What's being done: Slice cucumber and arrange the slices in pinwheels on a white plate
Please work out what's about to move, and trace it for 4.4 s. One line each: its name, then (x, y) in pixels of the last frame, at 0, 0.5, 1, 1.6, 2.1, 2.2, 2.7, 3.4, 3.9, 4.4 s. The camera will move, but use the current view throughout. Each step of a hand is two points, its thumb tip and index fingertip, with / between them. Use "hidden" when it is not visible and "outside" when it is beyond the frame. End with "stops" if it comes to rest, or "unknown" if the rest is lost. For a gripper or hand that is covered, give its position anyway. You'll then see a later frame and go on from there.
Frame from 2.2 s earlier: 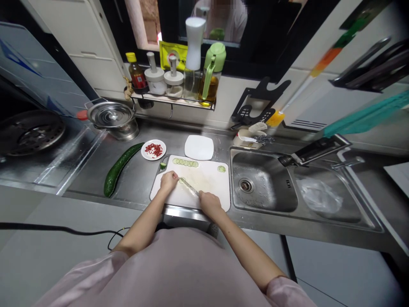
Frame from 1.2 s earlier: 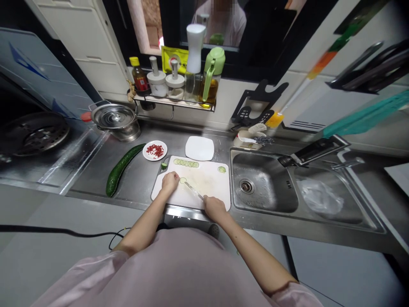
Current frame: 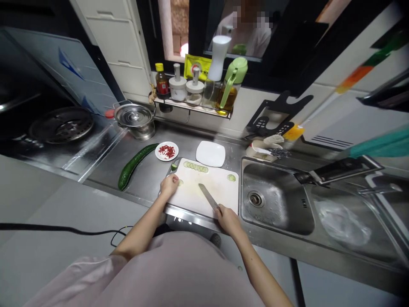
kitchen knife: (210, 199) (209, 197) (216, 198) (221, 202) (217, 198) (215, 197) (211, 198) (212, 198) (206, 196) (204, 197)
thin cucumber slice: (181, 182) (170, 179) stops
thin cucumber slice: hidden hidden (206, 170) (207, 170) (200, 177) (197, 179) (190, 188) (193, 185) stops
left hand: (178, 182)/(178, 180) (169, 178)/(170, 177) (192, 172)/(193, 170) (206, 169)/(207, 169) (197, 175)/(197, 174) (194, 178)/(193, 177) (188, 187)/(187, 186) (190, 184)/(190, 183) stops
right hand: (217, 208)/(217, 211) (215, 207)/(216, 210) (221, 208)/(222, 211) (227, 212)/(226, 214) (224, 209)/(223, 212) (222, 209)/(222, 211) (217, 208)/(218, 211) (218, 208)/(219, 211) (214, 206)/(215, 208) (211, 206)/(212, 208)

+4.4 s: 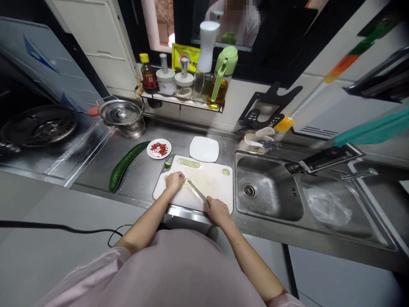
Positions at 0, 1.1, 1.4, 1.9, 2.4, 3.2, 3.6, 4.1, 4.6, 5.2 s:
thin cucumber slice: (166, 177) (166, 177) (166, 177) (166, 177) (166, 177) (166, 177) (166, 177) (166, 177) (169, 177) (174, 169)
thin cucumber slice: (188, 182) (187, 182) (187, 182) (188, 182) (188, 181) (175, 167) stops
left hand: (183, 179)/(184, 178) (182, 178)/(184, 179) (182, 179)/(184, 179) (184, 180)/(185, 179) (185, 180)/(186, 178) (173, 166)/(175, 165) (173, 165)/(175, 167) (164, 174)/(165, 173) (167, 176)/(168, 175) (171, 168)/(172, 169)
right hand: (207, 201)/(208, 203) (207, 199)/(205, 199) (207, 199)/(205, 199) (211, 206)/(211, 206) (212, 206)/(212, 208) (213, 203)/(214, 206) stops

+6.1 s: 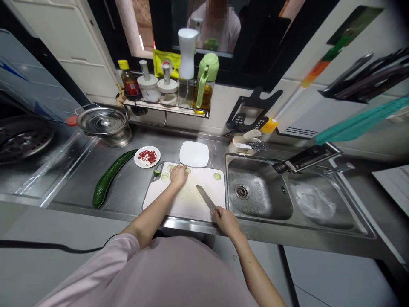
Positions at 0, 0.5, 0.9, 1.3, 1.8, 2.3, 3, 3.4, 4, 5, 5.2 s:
kitchen knife: (208, 200) (207, 200) (201, 200) (194, 203) (192, 204) (191, 203) (189, 201) (189, 201) (192, 205) (201, 207) (200, 206)
thin cucumber slice: (189, 171) (185, 176) (181, 190) (180, 191) (180, 191) (180, 192) (179, 191) (179, 191) (179, 191) (181, 191) (175, 189)
left hand: (187, 171)/(186, 168) (183, 175)/(185, 174) (178, 189)/(179, 187) (174, 188)/(177, 186) (175, 187)/(177, 186) (175, 187)/(176, 186) (175, 187)/(177, 186) (175, 188)/(177, 186) (174, 188)/(176, 186) (176, 190)/(178, 189) (171, 188)/(173, 187)
right hand: (214, 210)/(215, 214) (213, 211)/(214, 214) (208, 211)/(209, 213) (202, 212)/(202, 214) (200, 212)/(200, 215) (199, 214)/(198, 213) (199, 213)/(197, 211) (200, 214)/(197, 212) (202, 218)/(201, 217) (208, 218)/(208, 220) (208, 218)/(208, 219)

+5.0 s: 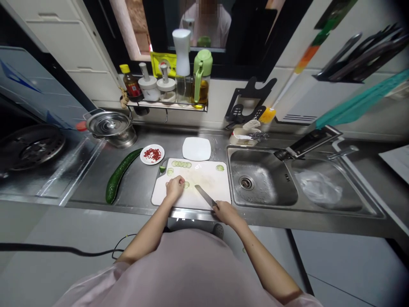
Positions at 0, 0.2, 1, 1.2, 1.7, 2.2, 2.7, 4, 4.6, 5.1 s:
kitchen knife: (206, 197) (206, 196) (206, 196) (206, 196) (207, 192) (213, 190) (214, 192) (199, 194) (196, 191) (196, 191)
thin cucumber slice: (187, 184) (181, 183) (169, 175) stops
thin cucumber slice: hidden hidden hidden hidden (189, 165) (190, 164) (190, 166) (187, 184) stops
left hand: (182, 183)/(184, 182) (177, 182)/(178, 181) (165, 175)/(167, 173) (165, 175)/(167, 173) (172, 170)/(173, 168) (188, 165)/(189, 162) (188, 166)/(188, 166) (181, 180)/(185, 180) stops
right hand: (215, 207)/(215, 208) (214, 206)/(214, 208) (214, 205)/(214, 208) (214, 205)/(214, 207) (215, 202)/(215, 204) (219, 200)/(219, 203) (221, 202)/(221, 205) (207, 203)/(207, 205) (206, 202)/(204, 202) (205, 201)/(204, 201)

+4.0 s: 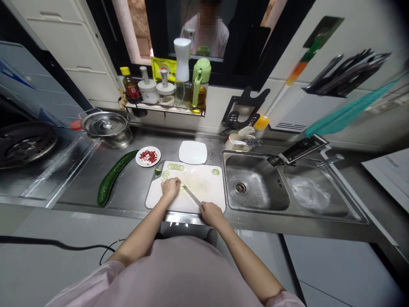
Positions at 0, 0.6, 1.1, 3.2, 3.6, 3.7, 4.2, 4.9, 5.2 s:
kitchen knife: (194, 198) (192, 195) (191, 194) (204, 198) (203, 199) (203, 198) (203, 197) (206, 195) (208, 195)
thin cucumber slice: (182, 187) (182, 186) (182, 186) (177, 183) (166, 181) stops
left hand: (177, 183)/(180, 183) (177, 183)/(181, 183) (178, 183)/(181, 183) (174, 183)/(175, 182) (162, 180)/(163, 179) (161, 180)/(162, 179) (160, 179)/(162, 178) (176, 171)/(176, 170) (181, 169)/(182, 166)
right hand: (202, 207)/(202, 208) (201, 205)/(199, 205) (200, 205)/(199, 205) (210, 208)/(209, 211) (210, 208)/(209, 212) (209, 208)/(209, 212) (208, 206)/(209, 210) (211, 204)/(212, 208) (213, 205)/(214, 208)

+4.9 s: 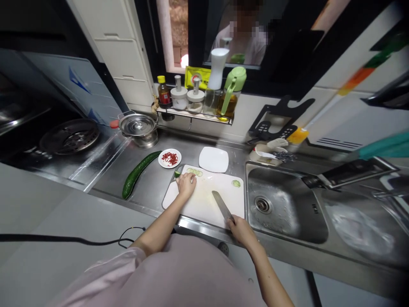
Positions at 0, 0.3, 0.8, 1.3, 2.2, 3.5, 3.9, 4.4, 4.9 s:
kitchen knife: (223, 207) (225, 208) (227, 211) (227, 211) (222, 208) (212, 206) (210, 202) (210, 202) (215, 212)
thin cucumber slice: (200, 174) (200, 174) (200, 175) (200, 174) (202, 193) stops
left hand: (194, 178)/(195, 176) (200, 175)/(201, 172) (198, 172)/(201, 172) (198, 172)/(201, 172) (198, 189)/(201, 188) stops
right hand: (228, 219)/(229, 223) (230, 220)/(230, 224) (232, 223)/(231, 227) (232, 223)/(232, 228) (228, 221)/(228, 223) (222, 220)/(219, 217) (221, 217)/(218, 215) (221, 218)/(217, 215) (224, 225)/(222, 225)

